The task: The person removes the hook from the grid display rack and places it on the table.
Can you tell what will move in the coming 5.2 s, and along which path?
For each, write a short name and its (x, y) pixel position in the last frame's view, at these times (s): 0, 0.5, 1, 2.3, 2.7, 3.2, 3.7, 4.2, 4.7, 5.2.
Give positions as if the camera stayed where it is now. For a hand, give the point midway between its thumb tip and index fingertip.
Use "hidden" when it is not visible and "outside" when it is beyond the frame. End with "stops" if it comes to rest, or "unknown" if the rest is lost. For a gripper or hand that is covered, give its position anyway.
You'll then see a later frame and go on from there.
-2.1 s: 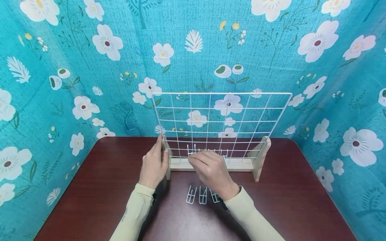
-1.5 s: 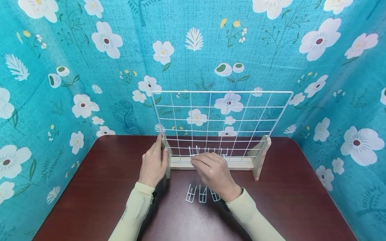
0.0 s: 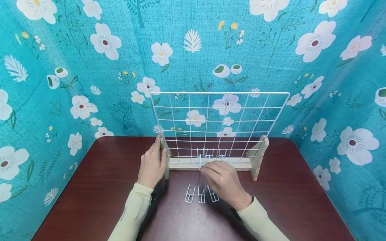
white metal hook: (203, 163) (207, 165) (213, 168) (222, 173) (223, 176) (223, 181) (223, 185) (223, 189) stops
right hand: (204, 170) (209, 171) (215, 174) (225, 181) (225, 182) stops

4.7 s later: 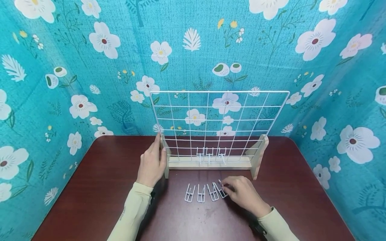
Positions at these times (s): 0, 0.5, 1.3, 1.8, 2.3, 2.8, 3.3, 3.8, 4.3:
right hand: (225, 187) (225, 184) (228, 178) (228, 175) (226, 167) (225, 165) (225, 163) stops

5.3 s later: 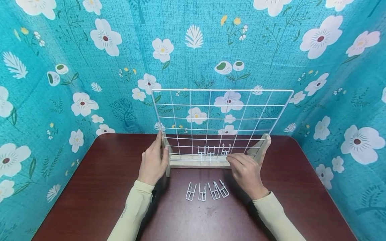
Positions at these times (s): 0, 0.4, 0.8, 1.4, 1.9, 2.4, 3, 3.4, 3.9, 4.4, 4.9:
white metal hook: (226, 151) (227, 152) (227, 152) (230, 158) (232, 165) (235, 169) (236, 175) (236, 179) (236, 181) (236, 185) (236, 186)
right hand: (232, 159) (233, 160) (234, 161) (237, 166) (241, 171) (244, 175) (244, 179) (243, 182) stops

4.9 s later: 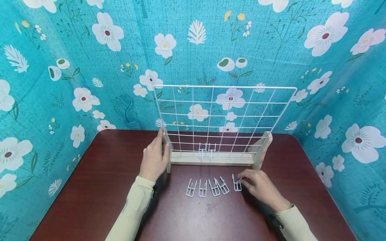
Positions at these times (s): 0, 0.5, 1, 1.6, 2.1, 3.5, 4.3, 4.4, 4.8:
right hand: (243, 180) (241, 178) (233, 170) (226, 166) (219, 162) (213, 158) stops

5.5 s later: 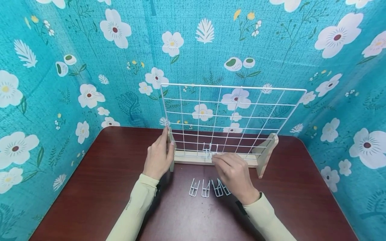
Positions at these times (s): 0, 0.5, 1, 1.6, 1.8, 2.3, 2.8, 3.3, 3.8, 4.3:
white metal hook: (213, 151) (204, 154) (194, 161) (188, 167) (185, 169) (181, 173) (180, 178) (180, 182) (178, 184) (179, 186)
right hand: (216, 160) (206, 164) (198, 169) (190, 175) (187, 177) (185, 179) (183, 184) (182, 185) (181, 187) (180, 188)

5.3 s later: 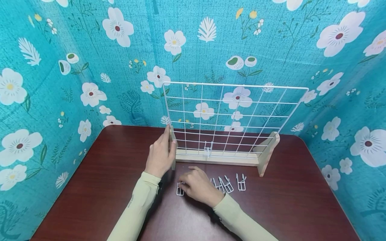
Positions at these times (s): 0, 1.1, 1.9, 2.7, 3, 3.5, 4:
right hand: (181, 185) (187, 172) (202, 158) (208, 156) stops

